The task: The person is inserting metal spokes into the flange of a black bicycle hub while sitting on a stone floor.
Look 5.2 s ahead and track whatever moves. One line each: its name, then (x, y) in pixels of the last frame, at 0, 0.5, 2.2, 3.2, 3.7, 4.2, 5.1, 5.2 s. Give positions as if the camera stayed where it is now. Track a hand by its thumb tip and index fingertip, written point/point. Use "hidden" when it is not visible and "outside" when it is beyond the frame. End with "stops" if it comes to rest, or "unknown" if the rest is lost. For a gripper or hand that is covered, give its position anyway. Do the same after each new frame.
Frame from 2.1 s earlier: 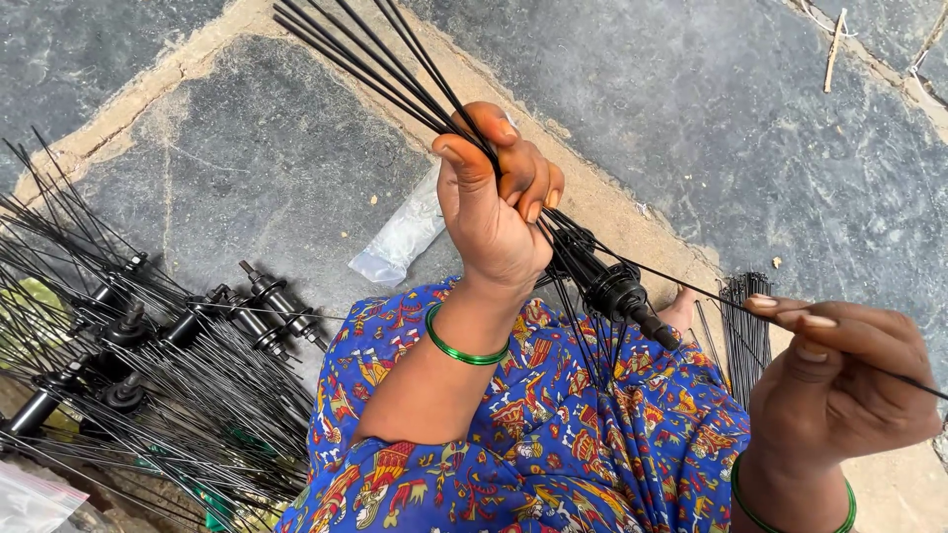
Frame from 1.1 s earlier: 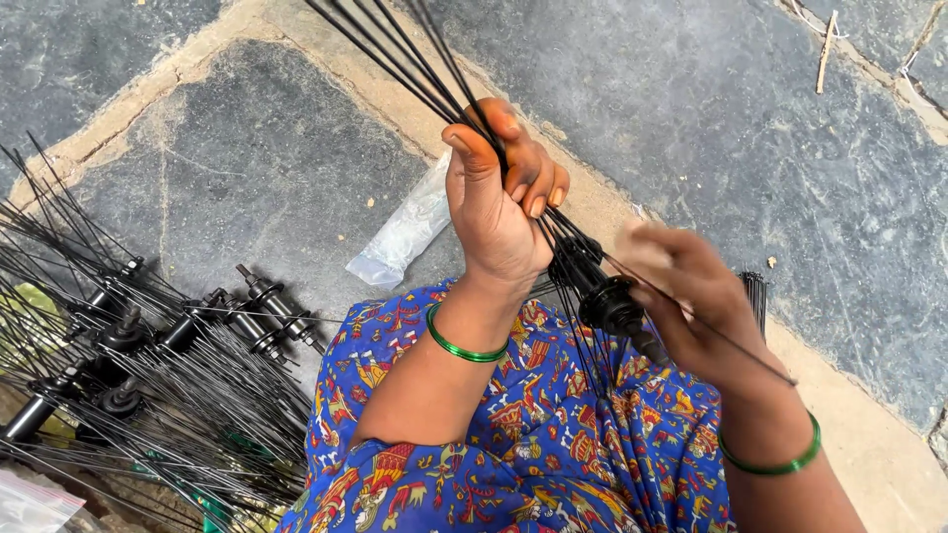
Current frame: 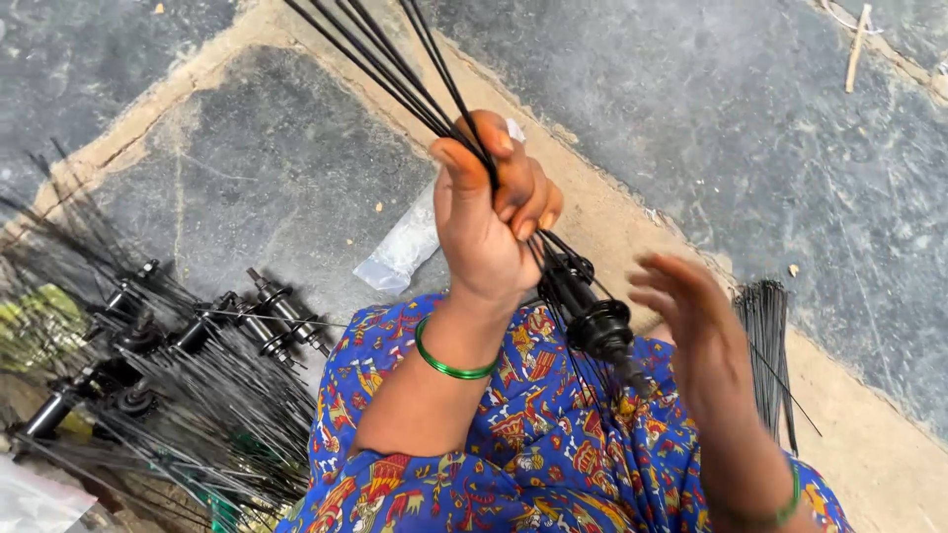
black bicycle hub with spokes: (585, 305) (604, 316) (587, 270) (590, 272) (580, 265) (580, 265) (511, 273) (510, 272)
single black spoke: hidden hidden (881, 328) (778, 398) (797, 357) (800, 354) hidden hidden
left hand: (434, 151)/(505, 164) (533, 144)/(557, 138) (382, 137)/(441, 141) (388, 135)/(448, 138) (377, 125)/(436, 131) (378, 127)/(437, 132) (297, 113)/(363, 128) (300, 108)/(362, 125)
right hand: (665, 322)/(642, 274) (657, 327)/(663, 298) (940, 460)/(914, 438) (716, 370)/(703, 358) (806, 352)/(821, 351) (775, 334)/(788, 325) (733, 353)/(757, 356) (741, 354)/(760, 357)

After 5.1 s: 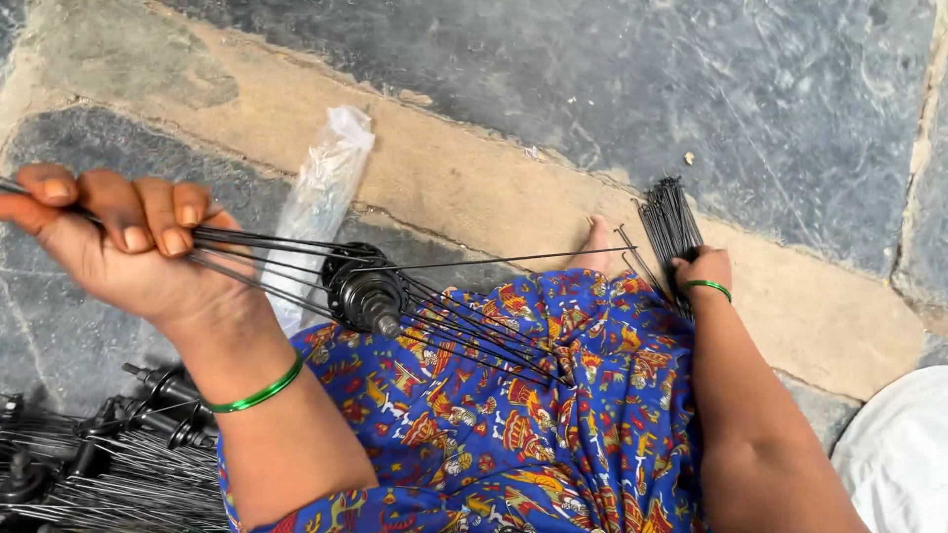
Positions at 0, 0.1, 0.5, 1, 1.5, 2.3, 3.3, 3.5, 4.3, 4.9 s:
black bicycle hub with spokes: (364, 287) (366, 286) (381, 266) (372, 281) (372, 285) (375, 286) stops
small bunch of black spokes: hidden hidden (762, 240) (714, 294) (655, 314) (660, 326) (644, 331) (624, 367) (667, 304) (668, 326)
left hand: outside/(91, 207) (2, 211)/(89, 203) (24, 191)/(118, 165) (38, 177)/(138, 164) (44, 179)/(143, 164) (54, 179)/(151, 164) stops
right hand: (670, 258)/(693, 252) (677, 256)/(696, 252) (757, 238)/(762, 236) (838, 312)/(809, 301) (716, 323)/(751, 327) (714, 341)/(743, 344) (686, 340)/(722, 352) (632, 354)/(663, 368) (747, 327)/(752, 336) (753, 347)/(755, 365)

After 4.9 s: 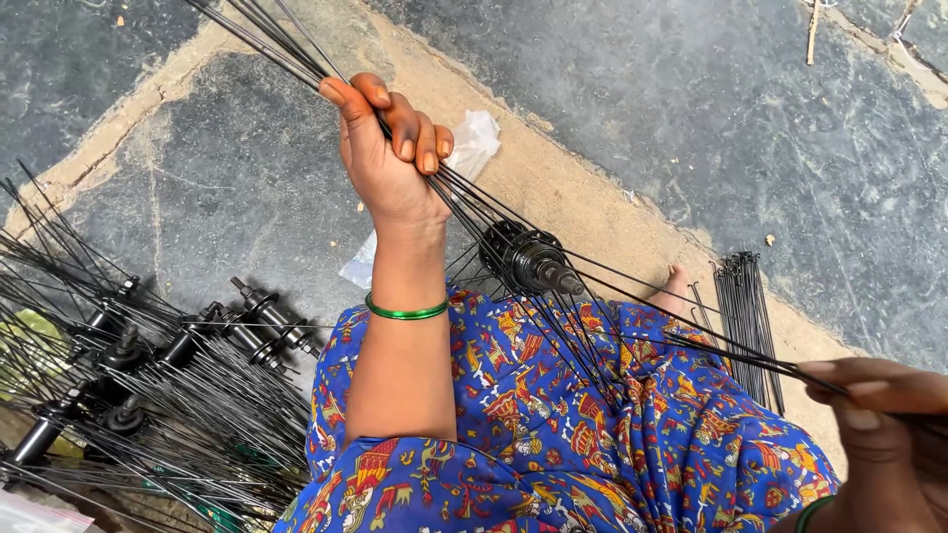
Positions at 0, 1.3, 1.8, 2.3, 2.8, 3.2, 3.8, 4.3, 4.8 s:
black bicycle hub with spokes: (523, 258) (528, 266) (529, 265) (534, 266) (536, 258) (549, 269) (537, 265) stops
small bunch of black spokes: (770, 364) hidden hidden hidden (762, 477) (570, 329) (752, 310) (745, 347) (663, 320)
left hand: (319, 95)/(383, 104) (331, 98)/(394, 111) (332, 101)/(396, 116) (335, 101)/(402, 115) (336, 104)/(398, 116) (363, 110)/(428, 123) (366, 99)/(429, 117) (370, 101)/(434, 120) (359, 100)/(420, 117)

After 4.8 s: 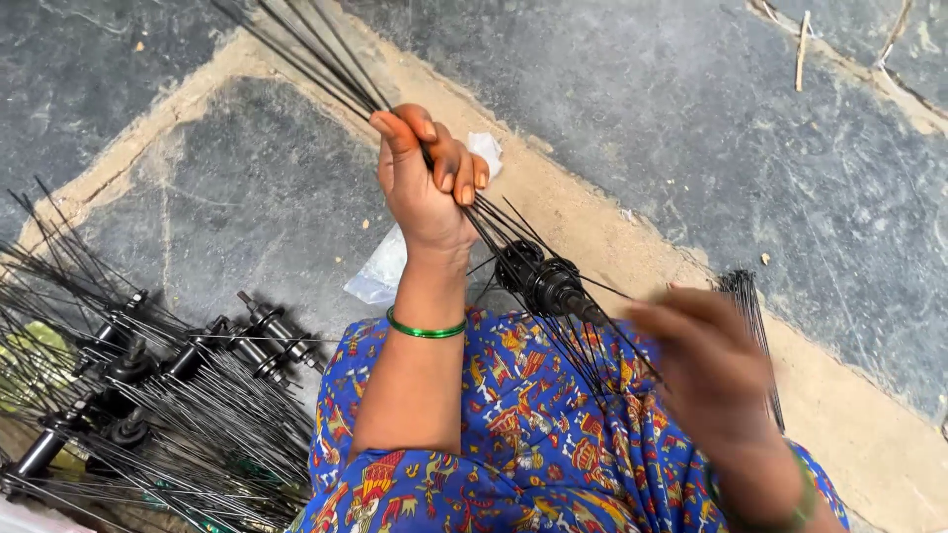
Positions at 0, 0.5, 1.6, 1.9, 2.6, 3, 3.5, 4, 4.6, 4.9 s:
black bicycle hub with spokes: (539, 277) (544, 273) (557, 261) (558, 262) (560, 261) (554, 268) (555, 272) (553, 276) (553, 281) (567, 249)
small bunch of black spokes: (667, 333) (737, 347) (758, 298) (765, 288) (748, 318) hidden hidden hidden hidden hidden
single black spoke: hidden hidden hidden hidden hidden hidden hidden (789, 348) (712, 298) (625, 240)
left hand: (379, 116)/(436, 133) (383, 116)/(441, 131) (398, 139)/(451, 143) (400, 141)/(452, 143) (396, 143)/(451, 145) (377, 124)/(431, 131) (364, 114)/(419, 122) (369, 116)/(425, 123) (413, 103)/(463, 116) (464, 101)/(480, 90)
right hand: (659, 325)/(653, 312) (868, 414)/(873, 403) (816, 298)/(815, 290) (826, 287)/(823, 282) (673, 294)/(679, 276) (873, 316)/(888, 259) (743, 364)/(766, 374) (793, 358)/(797, 356) (561, 337)/(558, 298) (572, 269)/(596, 250)

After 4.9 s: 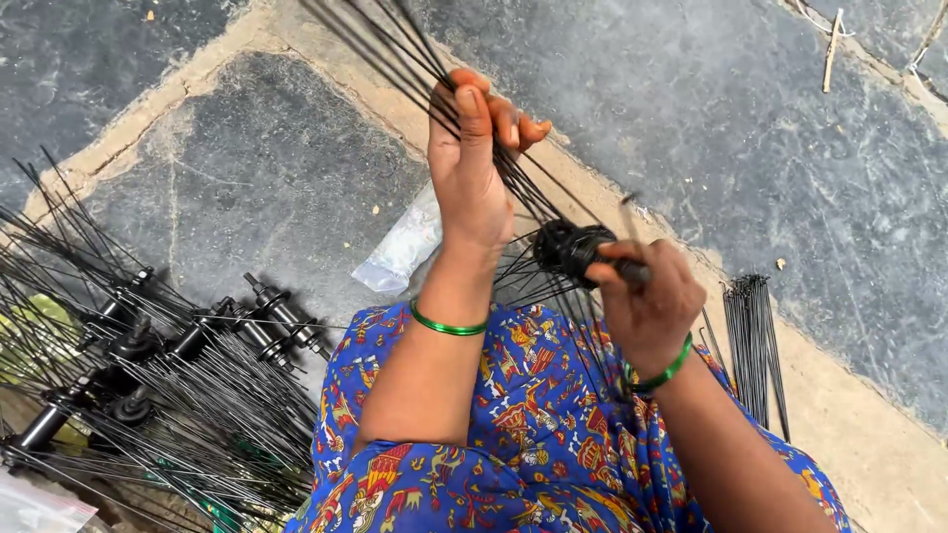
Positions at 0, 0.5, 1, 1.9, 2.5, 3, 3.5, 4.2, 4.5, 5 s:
black bicycle hub with spokes: (575, 252) (573, 250) (567, 252) (565, 249) (571, 259) (715, 342) outside outside (886, 400) (903, 369)
single black spoke: (634, 244) (626, 238) (778, 332) (621, 269) hidden hidden hidden hidden hidden hidden
left hand: (476, 99)/(493, 89) (452, 109)/(472, 80) (448, 108)/(468, 75) (460, 109)/(476, 73) (492, 109)/(516, 82) (813, 134)/(810, 183) outside outside outside outside
right hand: (579, 272)/(604, 254) (587, 256)/(611, 240) (865, 355)/(822, 316) (646, 289)/(657, 261) (771, 303)/(791, 246) (750, 235)/(742, 207) outside outside outside outside

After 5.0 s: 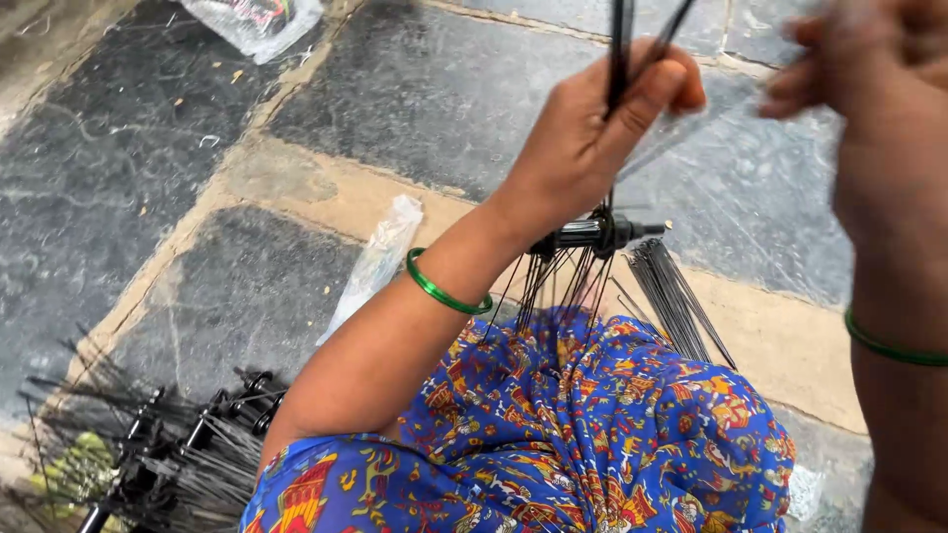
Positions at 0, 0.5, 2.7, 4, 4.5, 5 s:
black bicycle hub with spokes: (575, 234) (535, 231) (521, 255) (504, 231) (543, 197) (612, 192)
left hand: (670, 82)/(689, 109) (513, 44)/(551, 94) (466, 1)/(502, 86) outside/(524, 39) unknown
right hand: (875, 22)/(832, 46) (620, 194)/(589, 162) (655, 95)/(675, 31) (614, 35)/(614, 11) (546, 81)/(571, 89) (673, 3)/(658, 62)

